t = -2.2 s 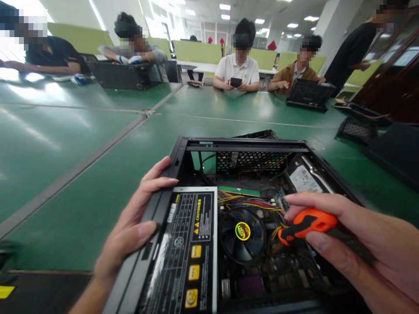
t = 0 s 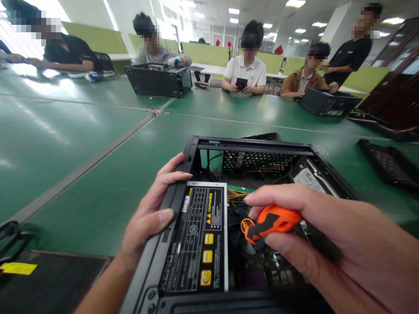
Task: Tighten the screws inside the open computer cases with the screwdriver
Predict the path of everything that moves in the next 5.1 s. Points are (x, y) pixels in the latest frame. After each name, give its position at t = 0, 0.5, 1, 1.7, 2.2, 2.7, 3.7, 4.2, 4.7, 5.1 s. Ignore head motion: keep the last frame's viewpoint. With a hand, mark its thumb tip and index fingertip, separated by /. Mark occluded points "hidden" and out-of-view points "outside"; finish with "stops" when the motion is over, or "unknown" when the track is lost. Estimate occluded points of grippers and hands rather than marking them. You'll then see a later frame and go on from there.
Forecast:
orange and black screwdriver: (268, 224) (253, 227) (254, 231) (245, 180) (258, 178) outside (224, 183) (273, 200) (320, 216) (300, 218)
open black computer case with orange-label fan: hidden (244, 227) (247, 228) (244, 228) (253, 227) (343, 285) (146, 178) (73, 158) (69, 124) outside
right hand: (275, 232)/(251, 206) (261, 236)/(238, 220) (265, 234)/(235, 211) (247, 184)/(232, 166) (267, 177)/(243, 136) outside/(375, 267) (197, 184)/(222, 158) (167, 152)/(186, 146) (314, 182)/(293, 174) (297, 205)/(289, 189)

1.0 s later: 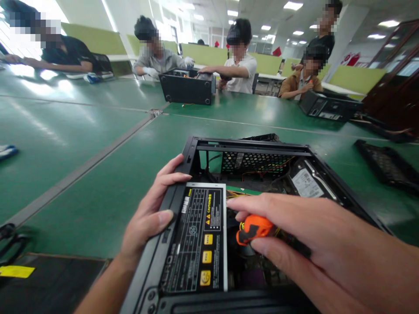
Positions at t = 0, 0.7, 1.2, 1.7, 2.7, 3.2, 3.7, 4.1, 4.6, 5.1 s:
orange and black screwdriver: (252, 231) (244, 181) (256, 179) outside (223, 184) (272, 200) (318, 216) (298, 219) (253, 217) (253, 212)
open black computer case with orange-label fan: (245, 229) (244, 228) (250, 225) (324, 271) (145, 175) (78, 157) (69, 125) outside stops
left hand: (172, 215)/(188, 180) (174, 214)/(189, 182) (173, 211)/(188, 178) (292, 268)/(265, 259) (160, 175)/(157, 174) unknown
right hand: (263, 234)/(233, 212) (246, 185)/(231, 167) (265, 178)/(241, 138) outside/(372, 266) (196, 185)/(221, 159) (167, 153)/(185, 147) (312, 183)/(291, 175) (295, 206)/(287, 189) (270, 231)/(261, 225) (263, 239)/(255, 226)

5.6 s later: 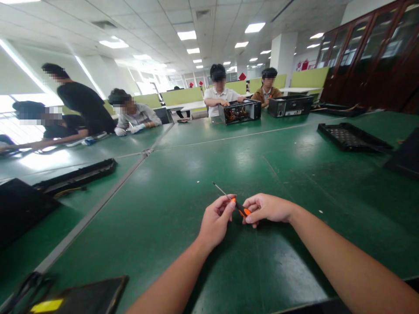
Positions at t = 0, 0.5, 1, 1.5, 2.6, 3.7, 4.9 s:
open black computer case with blue fan: (406, 155) (406, 155) (406, 155) (406, 155) (406, 155) (406, 155) (347, 188)
left hand: (236, 203)/(237, 198) (241, 211)/(240, 202) (236, 205)/(238, 204) (239, 208)/(243, 208) (232, 201)/(237, 198) (237, 206)/(242, 206) (336, 191)/(318, 178)
right hand: (246, 223)/(244, 216) (246, 229)/(244, 217) (246, 227)/(245, 217) (243, 228)/(245, 229) (242, 231)/(242, 224) (243, 233)/(243, 229) unknown

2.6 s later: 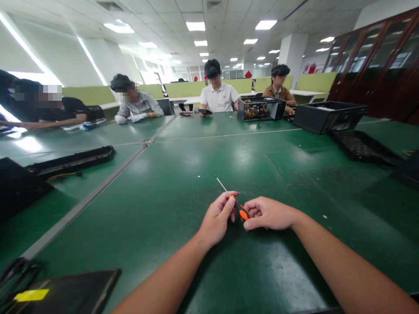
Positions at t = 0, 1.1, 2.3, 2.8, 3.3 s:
orange and black screwdriver: (235, 202) (239, 206) hidden hidden (383, 247)
open black computer case with blue fan: (408, 172) (408, 172) (366, 193) (233, 206) (212, 205)
left hand: (236, 198)/(239, 196) (241, 204)/(245, 204) (354, 196)/(332, 181) (180, 182)/(191, 171) (233, 194)/(224, 181)

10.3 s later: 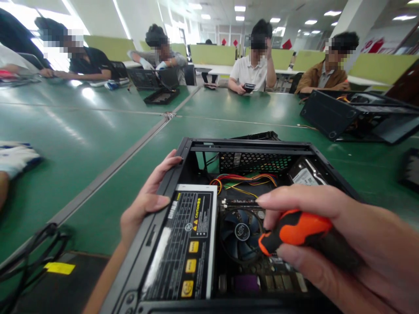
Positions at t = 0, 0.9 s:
orange and black screwdriver: (291, 232) (235, 240)
right hand: (282, 241)/(257, 209) (237, 251)/(206, 228)

